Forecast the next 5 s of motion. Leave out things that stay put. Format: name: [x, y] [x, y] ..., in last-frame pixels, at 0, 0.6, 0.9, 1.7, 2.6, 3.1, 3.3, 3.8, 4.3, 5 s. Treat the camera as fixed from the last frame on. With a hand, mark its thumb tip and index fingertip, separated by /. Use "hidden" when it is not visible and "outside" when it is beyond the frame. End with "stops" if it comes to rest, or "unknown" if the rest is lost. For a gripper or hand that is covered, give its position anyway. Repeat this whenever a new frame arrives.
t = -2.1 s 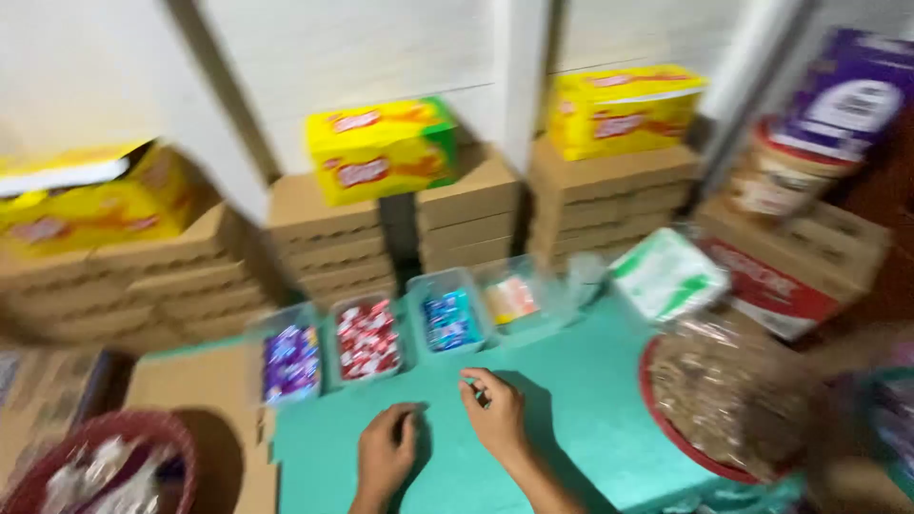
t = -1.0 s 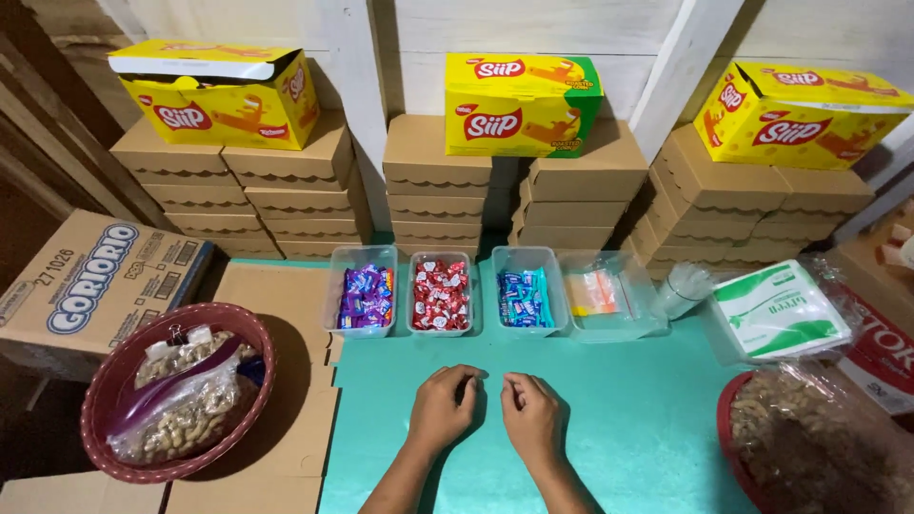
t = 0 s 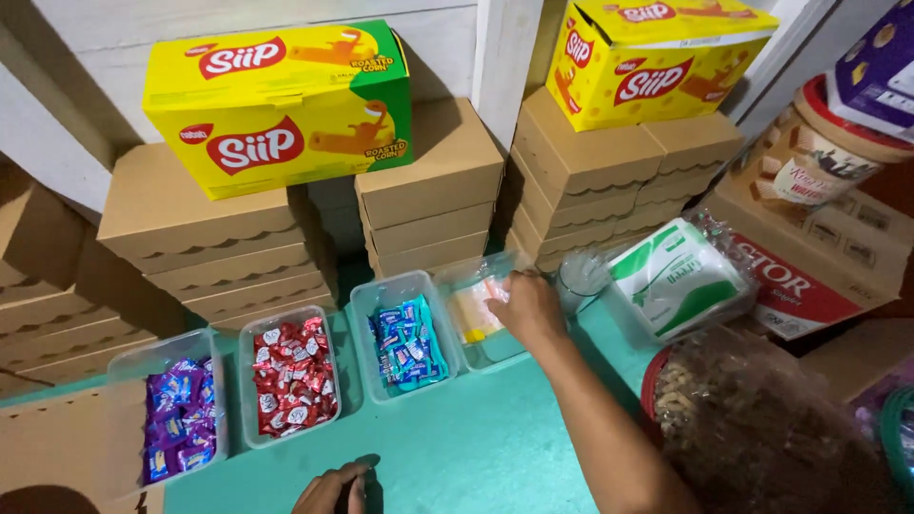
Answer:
small clear plastic bag: hidden hidden [498, 308] [364, 513] [362, 511] [355, 513] outside [354, 502] [357, 502] [356, 513]
left hand: [361, 477]/[368, 463] [362, 481]/[373, 465] [351, 491]/[369, 474] [331, 503]/[342, 491] [337, 499]/[342, 501] [344, 506]/[339, 510] outside/[355, 513] [335, 500]/[324, 467] [320, 489]/[332, 478] [329, 493]/[346, 485]
right hand: [486, 303]/[506, 292] [493, 294]/[499, 295] [509, 300]/[508, 295] [381, 485]/[369, 470] [381, 476]/[390, 465] [365, 491]/[362, 488] [365, 501]/[357, 494] [372, 478]/[355, 469] [377, 461]/[367, 470] [376, 460]/[368, 473]

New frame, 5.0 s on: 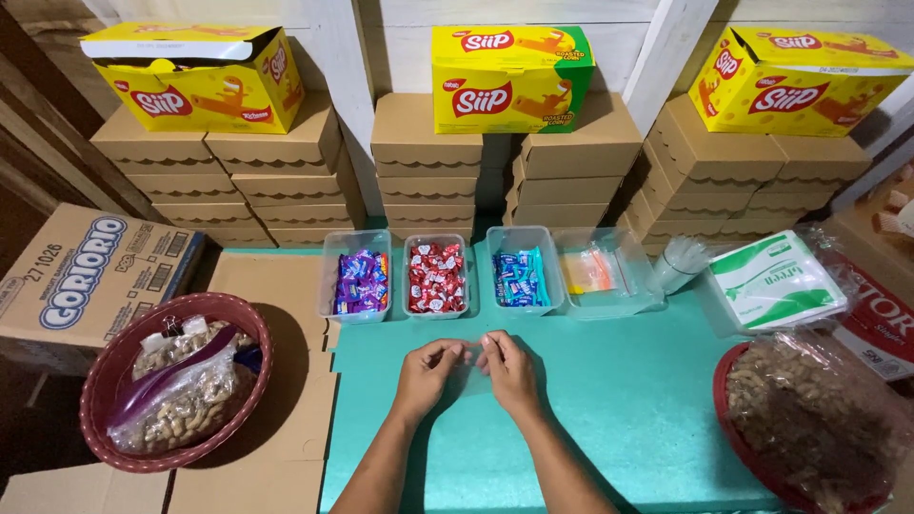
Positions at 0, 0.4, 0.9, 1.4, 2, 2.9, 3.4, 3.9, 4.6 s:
small clear plastic bag: [470, 367] [467, 374] [469, 374] [472, 365] [471, 349] [464, 351] [456, 346] [455, 346] [454, 353]
left hand: [457, 344]/[468, 344] [468, 356]/[473, 353] [468, 359]/[469, 358] [478, 373]/[477, 360] [467, 362]/[468, 353] [456, 356]/[456, 358] [473, 363]/[468, 363] [433, 340]/[429, 325] [437, 354]/[439, 324]
right hand: [490, 338]/[480, 348] [488, 338]/[477, 352] [474, 348]/[483, 354] [482, 351]/[477, 347] [473, 355]/[466, 341] [484, 351]/[472, 351] [479, 353]/[472, 341] [478, 350]/[473, 351] [472, 347]/[474, 348]

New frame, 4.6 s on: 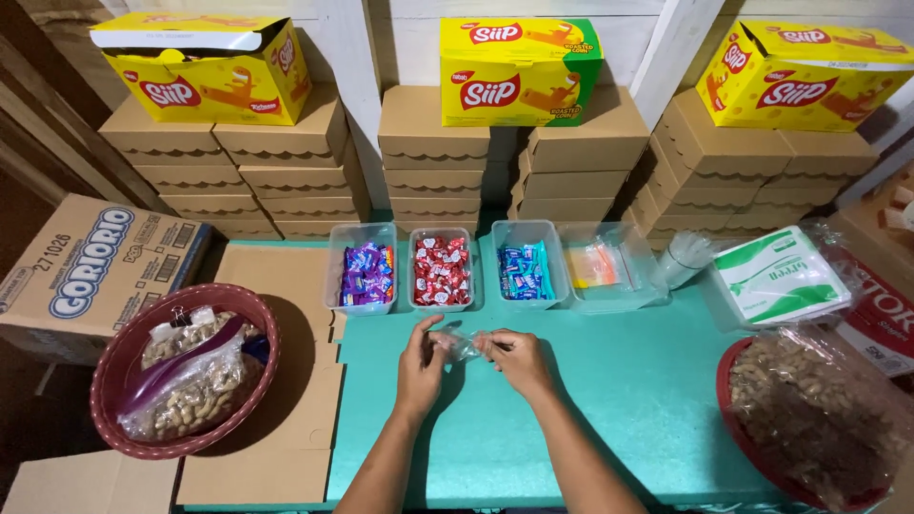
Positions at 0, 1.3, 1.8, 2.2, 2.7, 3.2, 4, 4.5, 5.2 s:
small clear plastic bag: [458, 346] [469, 353] [469, 355] [472, 359] [474, 359] [477, 355] [473, 346] [475, 340] [473, 354]
left hand: [441, 346]/[443, 316] [481, 363]/[470, 336] [481, 369]/[471, 328] [485, 373]/[476, 330] [487, 373]/[478, 330] [489, 368]/[473, 327] [479, 361]/[469, 329] [468, 357]/[461, 355] [489, 368]/[473, 326]
right hand: [476, 339]/[478, 341] [488, 351]/[480, 351] [480, 344]/[483, 333] [481, 344]/[478, 339] [487, 346]/[483, 336] [497, 347]/[484, 352] [485, 347]/[485, 351] [493, 340]/[490, 346] [492, 355]/[487, 364]

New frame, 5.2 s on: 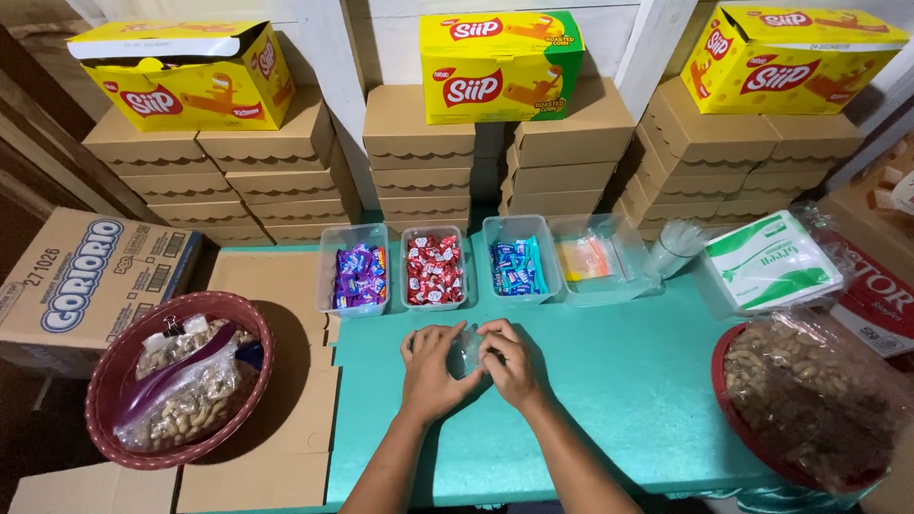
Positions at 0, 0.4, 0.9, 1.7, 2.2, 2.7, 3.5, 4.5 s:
purple wrapped candy: hidden hidden hidden hidden hidden hidden [497, 310] [490, 337]
left hand: [483, 364]/[467, 324] [486, 364]/[469, 330] [486, 368]/[469, 331] [481, 364]/[468, 329] [469, 349]/[455, 336] [459, 358]/[455, 351] [479, 359]/[464, 328] [479, 361]/[466, 327]
right hand: [486, 352]/[482, 361] [491, 340]/[487, 338] [490, 342]/[496, 325] [489, 340]/[495, 324] [365, 274]/[355, 260] [361, 275]/[360, 284] [490, 310]/[495, 302] [488, 345]/[493, 330]

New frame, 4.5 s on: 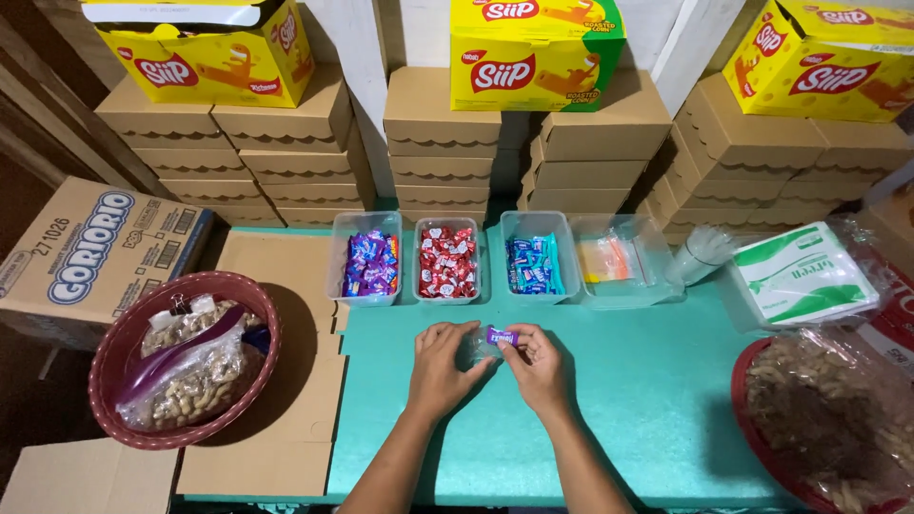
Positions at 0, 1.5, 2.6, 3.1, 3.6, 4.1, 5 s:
purple wrapped candy: [501, 337] [468, 353] [470, 343] [467, 347] [467, 350] [467, 352] hidden
blue wrapped candy: hidden hidden hidden [531, 267] [511, 331] [503, 339] [496, 340]
right hand: [499, 345]/[505, 330] [508, 334]/[499, 332] [526, 246]/[513, 235] [522, 274]/[517, 248] [501, 337]/[505, 315] [507, 346]/[501, 318] [510, 338]/[504, 328]

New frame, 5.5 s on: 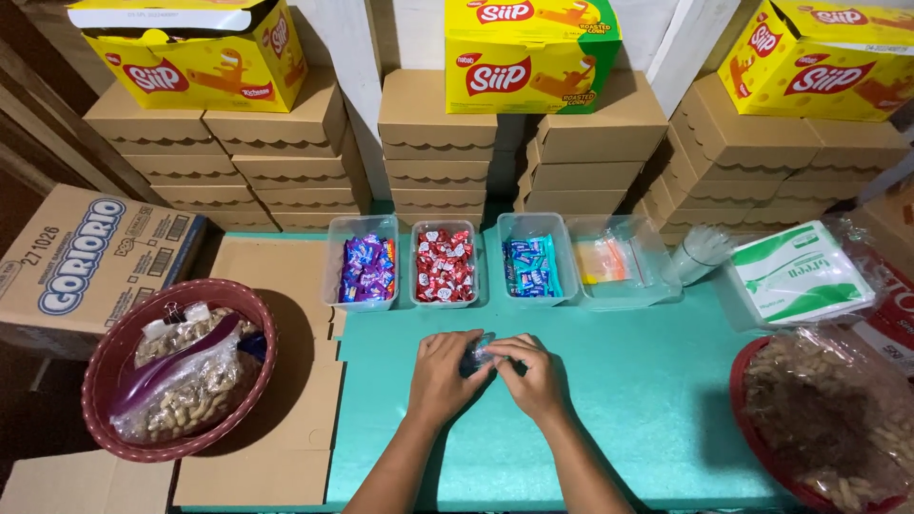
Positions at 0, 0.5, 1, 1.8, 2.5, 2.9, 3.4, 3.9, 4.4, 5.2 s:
red and white wrapped candy: hidden hidden hidden hidden [491, 334] [502, 341] [509, 347] [508, 336] [491, 344] [490, 360]
left hand: [496, 363]/[483, 334] [492, 365]/[483, 336] [493, 353]/[482, 328] [488, 344]/[476, 321] [491, 360]/[478, 331] [490, 361]/[478, 331] [487, 358]/[476, 331] [491, 362]/[480, 330] [491, 363]/[481, 330] [495, 371]/[494, 340]
right hand: [496, 357]/[483, 349] [501, 354]/[486, 354] [457, 273]/[452, 258] [443, 262]/[443, 255] [508, 331]/[506, 324] [517, 335]/[516, 325] [500, 347]/[505, 338] [509, 341]/[512, 334] [511, 346]/[498, 350] [505, 353]/[494, 362]

